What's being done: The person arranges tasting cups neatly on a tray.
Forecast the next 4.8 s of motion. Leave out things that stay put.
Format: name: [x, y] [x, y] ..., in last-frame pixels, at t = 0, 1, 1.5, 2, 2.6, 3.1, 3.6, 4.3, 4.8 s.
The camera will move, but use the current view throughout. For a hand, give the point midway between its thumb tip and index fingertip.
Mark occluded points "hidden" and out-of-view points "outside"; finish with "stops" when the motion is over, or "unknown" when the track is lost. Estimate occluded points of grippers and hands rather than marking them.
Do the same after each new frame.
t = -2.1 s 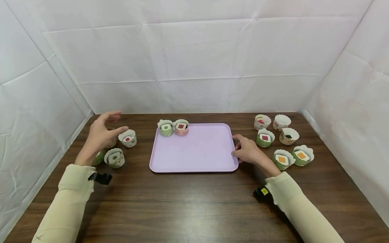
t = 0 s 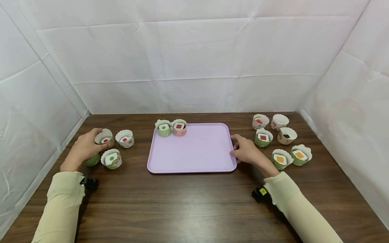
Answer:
cream paper cup with red-dot sushi piece: [105, 138] [103, 128] [112, 126] [136, 124] [164, 118] [184, 118] [195, 121] [194, 125] [194, 125]
left hand: [111, 136] [110, 125] [118, 124] [142, 123] [170, 118] [189, 117] [199, 119] [198, 125] [198, 124]

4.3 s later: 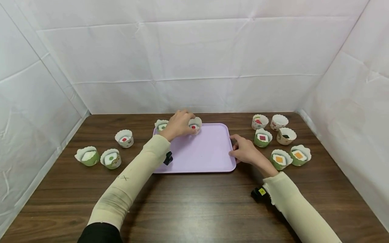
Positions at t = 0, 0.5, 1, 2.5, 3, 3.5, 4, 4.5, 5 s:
left hand: [198, 125] [197, 124] [191, 125] [135, 129] [133, 133] stops

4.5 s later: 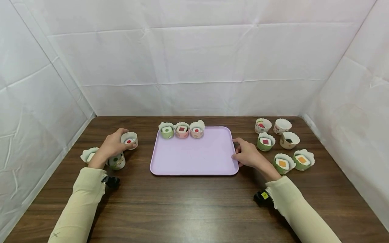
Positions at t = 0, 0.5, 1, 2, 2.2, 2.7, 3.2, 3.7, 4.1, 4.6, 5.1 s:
white paper cup with red-dot sushi piece: [129, 140] [129, 140] [130, 137] [139, 132] [144, 131] [159, 131] [180, 128] [195, 124] [206, 121] [212, 124] [212, 126]
left hand: [136, 136] [135, 135] [136, 133] [146, 129] [150, 127] [165, 127] [185, 127] [200, 122] [210, 119] [217, 122] [216, 124]

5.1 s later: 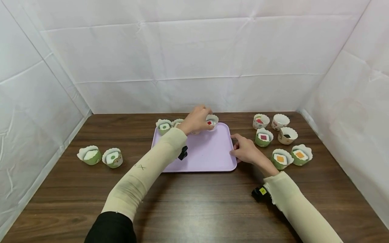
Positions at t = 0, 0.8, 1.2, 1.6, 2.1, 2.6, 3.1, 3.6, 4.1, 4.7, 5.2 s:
left hand: [214, 121] [214, 123] [215, 123] [214, 123] [199, 118] [180, 127] [156, 132] [136, 129] [128, 132] [101, 131] [94, 143]

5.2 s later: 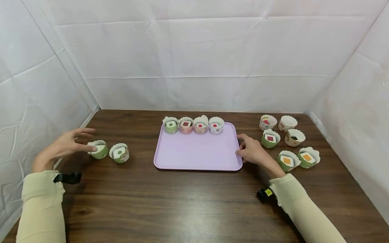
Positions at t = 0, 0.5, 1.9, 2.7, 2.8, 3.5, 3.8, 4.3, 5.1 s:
green paper cup with plain white piece: [98, 149] [98, 149] [101, 145] [102, 136] [104, 135] [115, 131] [120, 131] [138, 128] [165, 132]
left hand: [102, 138] [108, 145] [109, 141] [110, 131] [112, 130] [122, 128] [127, 127] [145, 125] [171, 129]

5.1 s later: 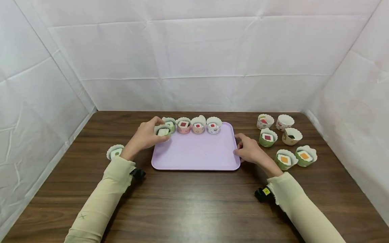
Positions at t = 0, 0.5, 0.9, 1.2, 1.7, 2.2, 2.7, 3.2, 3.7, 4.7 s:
left hand: [169, 130] [172, 135] [173, 135] [172, 133] [171, 133] [171, 133] [171, 133] [170, 133] [163, 132] [125, 150]

